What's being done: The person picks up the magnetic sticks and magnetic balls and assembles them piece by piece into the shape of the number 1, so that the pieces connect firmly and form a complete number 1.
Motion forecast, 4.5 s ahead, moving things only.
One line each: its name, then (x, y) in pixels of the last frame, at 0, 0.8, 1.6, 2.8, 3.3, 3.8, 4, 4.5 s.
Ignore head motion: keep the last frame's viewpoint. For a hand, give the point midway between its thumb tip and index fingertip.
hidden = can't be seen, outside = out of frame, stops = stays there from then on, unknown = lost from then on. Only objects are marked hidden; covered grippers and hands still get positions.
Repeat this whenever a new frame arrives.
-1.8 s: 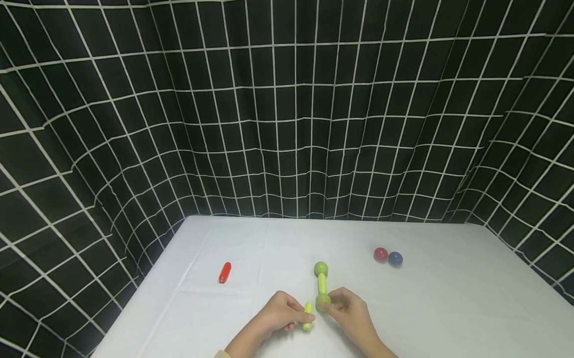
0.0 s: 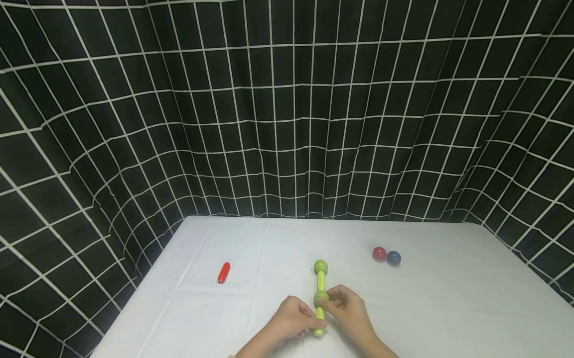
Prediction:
right hand: (326, 298) (325, 298) (326, 298) (326, 298) (326, 298) (330, 295) (343, 288) (366, 281)

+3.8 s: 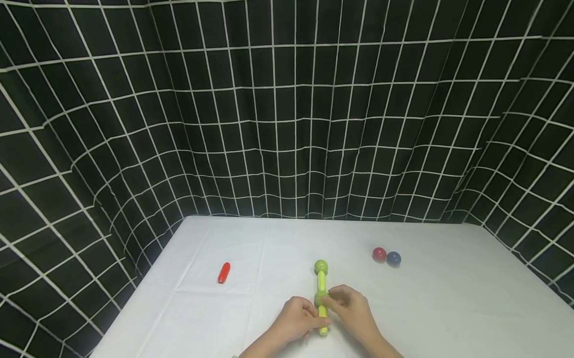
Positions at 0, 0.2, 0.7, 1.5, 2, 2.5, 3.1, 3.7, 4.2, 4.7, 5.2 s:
right hand: (330, 295) (344, 289) (366, 282) (392, 275) (396, 273) (403, 268) (406, 262) stops

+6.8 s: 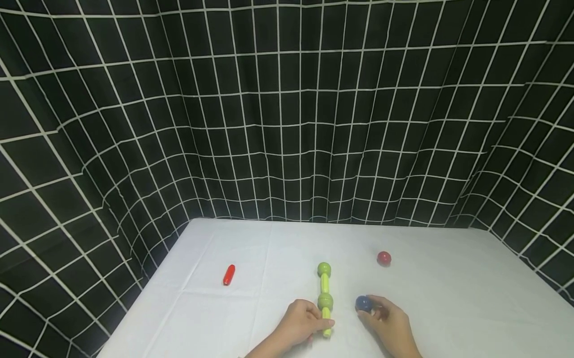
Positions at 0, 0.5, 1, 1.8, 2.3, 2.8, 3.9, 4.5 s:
blue magnetic ball: (363, 304) (358, 308) (345, 318) (338, 331) (335, 337) (328, 340) stops
left hand: (336, 324) (336, 324) (335, 322) (334, 321) (333, 320) (332, 319) (328, 317) (291, 309)
right hand: (369, 306) (363, 310) (350, 321) (341, 335) (337, 342) (331, 343) stops

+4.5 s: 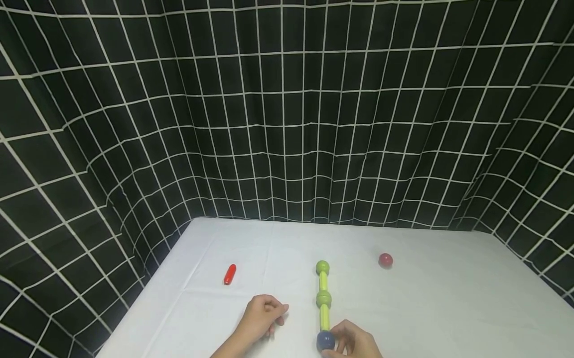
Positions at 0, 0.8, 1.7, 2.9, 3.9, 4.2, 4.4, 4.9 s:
blue magnetic ball: (326, 341) (326, 341) (326, 340) (325, 341) (326, 340) (326, 338) (326, 337) (326, 329)
red magnetic stick: (230, 274) (230, 274) (230, 274) (232, 273) (238, 277) (246, 282) (252, 284) (268, 293)
left hand: (292, 309) (256, 294) (231, 285) (235, 276) (242, 279) (251, 283) (258, 285) (275, 296)
right hand: (330, 347) (331, 347) (330, 347) (330, 346) (330, 345) (331, 345) (332, 343) (331, 333)

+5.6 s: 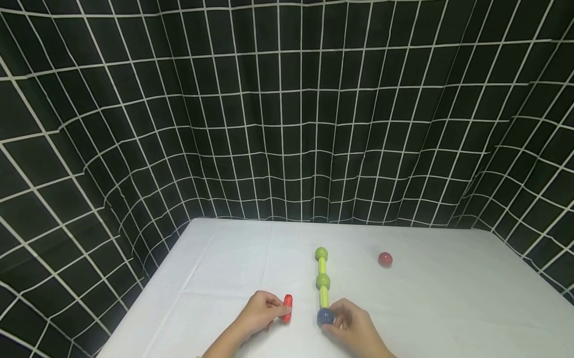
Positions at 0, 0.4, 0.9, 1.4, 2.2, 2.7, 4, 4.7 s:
red magnetic stick: (287, 308) (294, 313) (302, 321) (306, 325) (314, 331) (319, 333) (326, 334) (327, 335)
left hand: (295, 311) (301, 317) (309, 325) (313, 328) (322, 335) (325, 337) (335, 338) (334, 338)

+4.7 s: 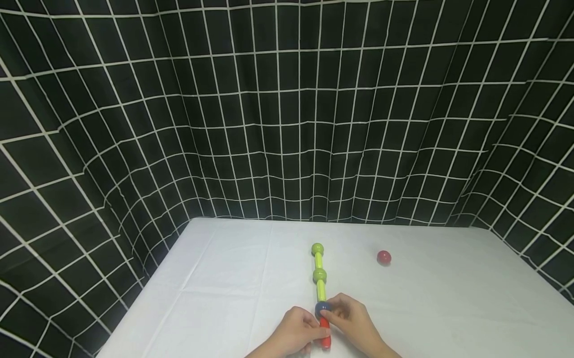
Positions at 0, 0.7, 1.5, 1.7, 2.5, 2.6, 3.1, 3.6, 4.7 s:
red magnetic ball: (384, 258) (384, 258) (384, 258) (384, 258) (385, 257) (385, 257) (383, 262) (372, 276) (345, 333)
right hand: (327, 310) (352, 287) (396, 266) (395, 261) (392, 256) (392, 257) (390, 262) (378, 277) (345, 333)

